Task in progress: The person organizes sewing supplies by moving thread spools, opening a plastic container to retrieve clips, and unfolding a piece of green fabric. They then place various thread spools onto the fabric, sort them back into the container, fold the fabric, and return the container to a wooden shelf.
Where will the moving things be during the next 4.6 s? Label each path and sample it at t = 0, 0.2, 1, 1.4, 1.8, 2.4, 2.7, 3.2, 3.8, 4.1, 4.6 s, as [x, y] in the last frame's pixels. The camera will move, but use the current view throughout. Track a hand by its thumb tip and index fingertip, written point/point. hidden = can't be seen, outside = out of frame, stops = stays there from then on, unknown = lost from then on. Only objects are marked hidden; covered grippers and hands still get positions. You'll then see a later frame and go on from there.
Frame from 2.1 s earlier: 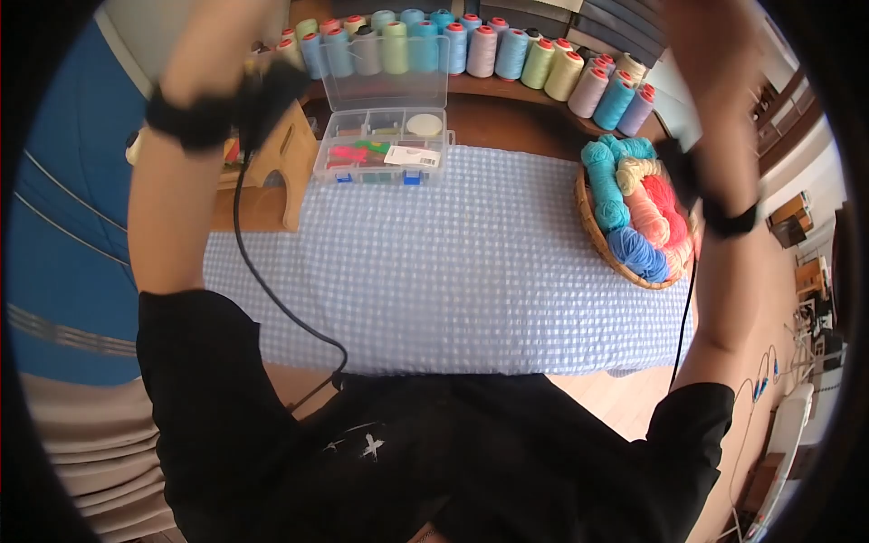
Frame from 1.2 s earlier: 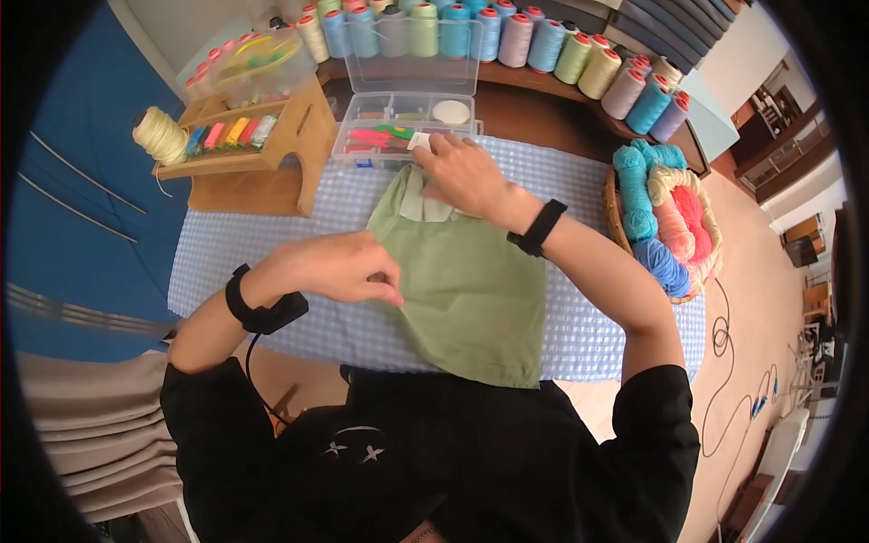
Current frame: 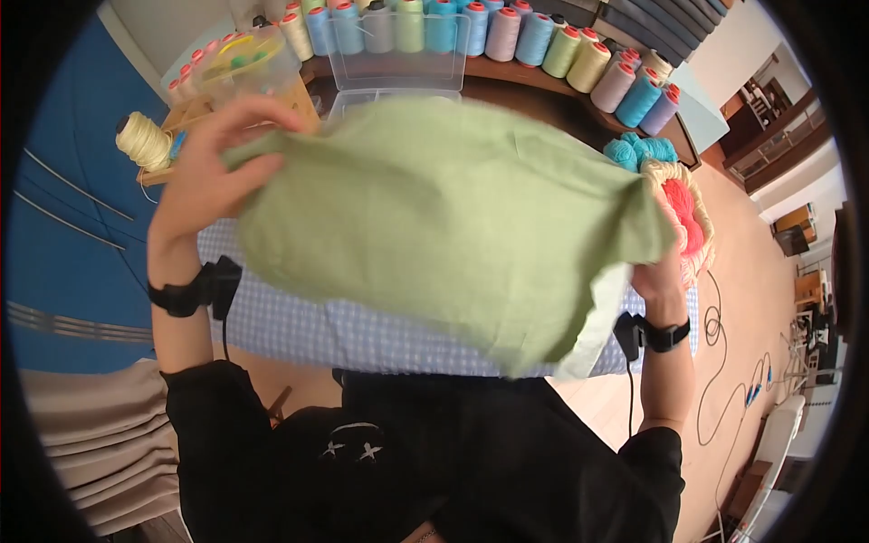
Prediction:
green fabric: [441, 231] [434, 275] [432, 269] [429, 269] [429, 269] [430, 271] [431, 270] [434, 250] [432, 251] [427, 252] [435, 256]
left hand: [272, 169]/[288, 128] [317, 190]/[339, 165] [361, 216]/[365, 188] [355, 361]/[376, 352] [361, 354]/[381, 343] [351, 210]/[351, 176] [332, 217]/[332, 194] [342, 203]/[352, 167] [305, 277]/[299, 238] [310, 284]/[310, 252] [329, 328]/[327, 304]
right hand: [646, 202]/[621, 183] [594, 195]/[571, 193] [533, 215]/[534, 202] [488, 267]/[485, 252] [496, 260]/[492, 246] [534, 214]/[543, 197] [563, 233]/[563, 220] [546, 224]/[540, 201] [557, 237]/[559, 216] [558, 231]/[550, 214] [536, 311]/[536, 296]

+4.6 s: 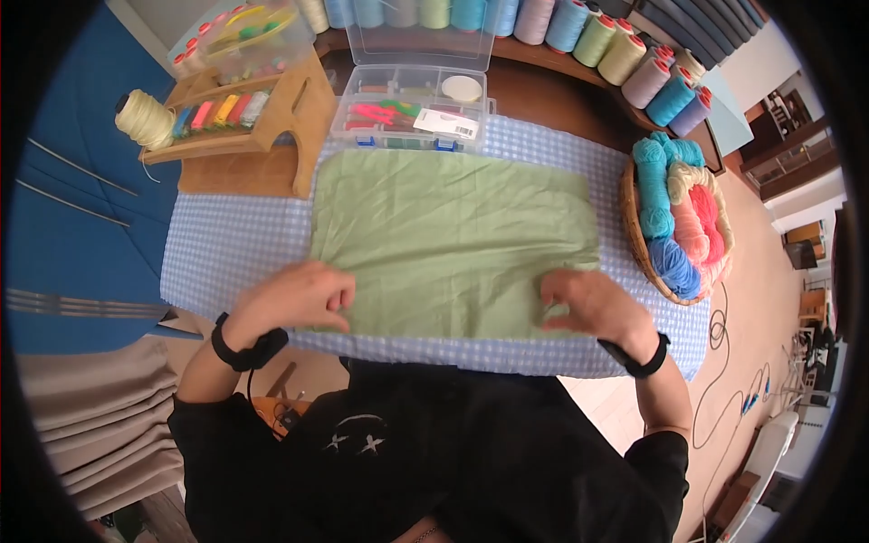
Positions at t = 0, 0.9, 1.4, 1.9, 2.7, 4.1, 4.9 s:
white barcode card: [445, 124] [445, 124] [445, 124] [445, 124] [454, 124] [474, 235] [474, 235]
white round disc: [460, 88] [460, 88] [460, 88] [460, 88] [456, 82] [528, 216] [528, 216]
left hand: [339, 318]/[338, 293] [338, 336]/[334, 320] [338, 336]/[336, 321] [388, 169]/[390, 150] [435, 128]/[440, 107] [387, 126]/[402, 102] [378, 112]/[378, 96]
right hand: [554, 311]/[555, 295] [571, 332]/[579, 323] [578, 346]/[586, 338] [531, 192]/[539, 183] [459, 90]/[463, 69] [449, 130]/[449, 113] [472, 129]/[473, 116]

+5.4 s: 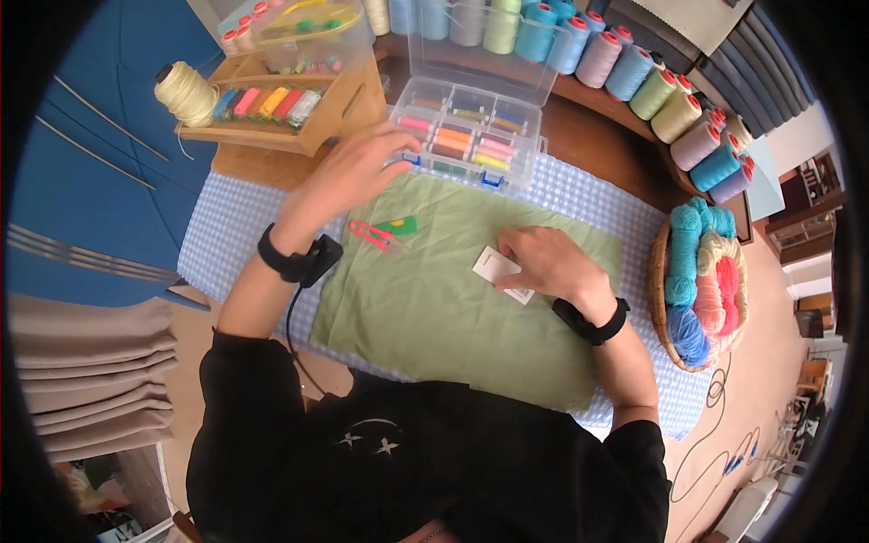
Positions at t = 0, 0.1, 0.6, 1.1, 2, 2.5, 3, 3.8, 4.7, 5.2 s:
clear plastic divider tray: [464, 126] [464, 126] [469, 126] [541, 103] [614, 145] [625, 160] stops
white barcode card: [500, 273] [505, 266] [569, 241] [577, 235] stops
bunch of small thread spools: [462, 141] [462, 141] [462, 141] [462, 141] [462, 141] [462, 141] [461, 137] [454, 136] [466, 117] [503, 212]
left hand: [409, 167]/[412, 152] [417, 160]/[422, 146] [419, 156]/[425, 146] [449, 116]/[464, 104] [472, 147]/[481, 129] [432, 136]/[449, 106] [412, 156]/[452, 99] [406, 151]/[449, 97] [439, 123]/[448, 97] [501, 209]/[511, 183]
right hand: [506, 281]/[516, 259] [510, 278]/[517, 257] [560, 227]/[564, 203] [570, 173]/[583, 126] [618, 182]/[622, 176] [528, 145]/[531, 127] [499, 176]/[488, 115] [483, 161]/[465, 111] [489, 142]/[487, 105] [522, 247]/[514, 195]

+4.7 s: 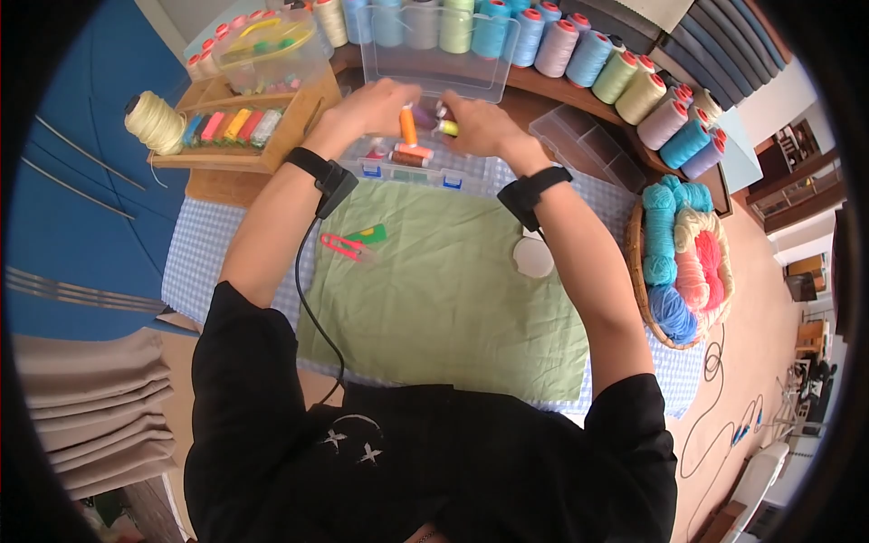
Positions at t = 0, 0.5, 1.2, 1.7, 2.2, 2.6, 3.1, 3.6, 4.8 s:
bunch of small thread spools: [428, 119] [471, 210] [467, 241] stops
bunch of small thread spools: [407, 152] [407, 152] [407, 152] [423, 149] [426, 146] [430, 147] [427, 147] [428, 143] [471, 172]
left hand: [401, 128]/[408, 102] [466, 208]/[474, 181] [423, 147]/[434, 106] [385, 167]/[431, 114] [403, 172]/[430, 103] [410, 175]/[434, 107] [408, 170]/[429, 121] [412, 158]/[427, 125] [456, 181]/[460, 150]
right hand: [451, 143]/[446, 105] [491, 244]/[479, 193] [501, 162]/[499, 136] [465, 176]/[428, 125] [459, 172]/[428, 116] [453, 171]/[442, 116] [442, 172]/[432, 120] [442, 171]/[432, 118] [489, 194]/[480, 151]

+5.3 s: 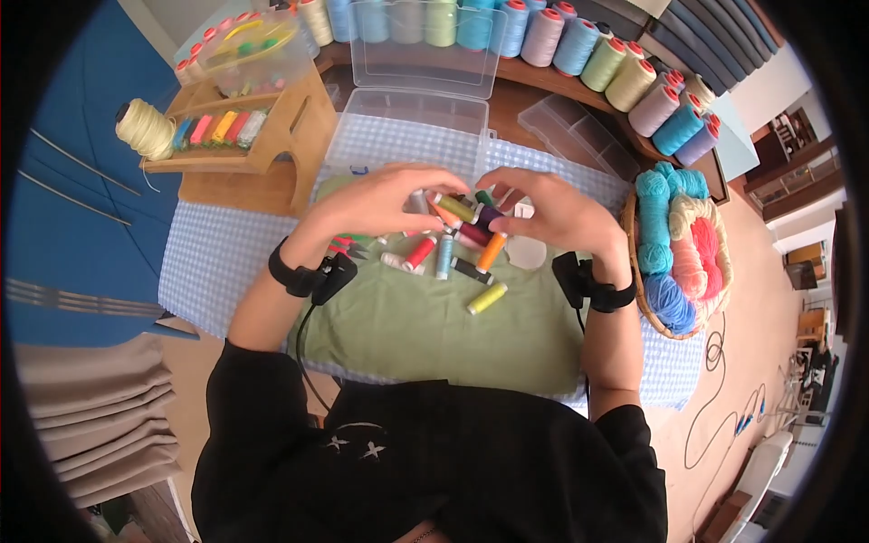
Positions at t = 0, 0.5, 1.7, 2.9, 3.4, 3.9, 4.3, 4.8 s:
clear plastic box with hinged lid: [410, 133] [410, 133] [413, 116] [409, 124] stops
pink thread snips: [342, 246] [342, 246] [342, 246] [342, 246] [342, 242] [341, 238] [355, 216] [361, 200]
small flat green tool: [360, 230] [360, 230] [360, 230] [360, 230] [362, 233] [367, 198] [361, 172] [360, 161]
left hand: [439, 226]/[462, 189] [447, 143]/[471, 117] [421, 145]/[435, 119] [354, 258]/[368, 222] [346, 251]/[349, 227] [359, 223]/[358, 209] [368, 194]/[371, 174] [351, 171]/[361, 164]
right hand: [498, 225]/[487, 188] [531, 186]/[525, 160] [527, 187]/[525, 164] [536, 201]/[530, 182] [555, 222]/[547, 216] [570, 211]/[562, 204] stops

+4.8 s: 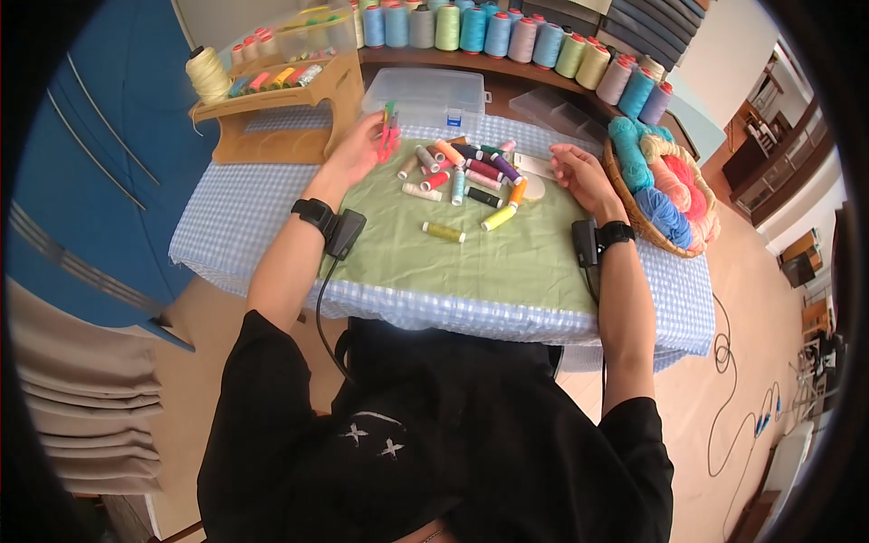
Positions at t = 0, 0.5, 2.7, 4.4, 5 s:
pink thread snips: [388, 141] [395, 168] stops
small flat green tool: [390, 113] [380, 111] [383, 124] [389, 120] [460, 98]
left hand: [383, 116]/[390, 116] [376, 114]/[385, 113] [386, 122]/[386, 111] [385, 116]/[382, 112] [446, 95]/[441, 87]

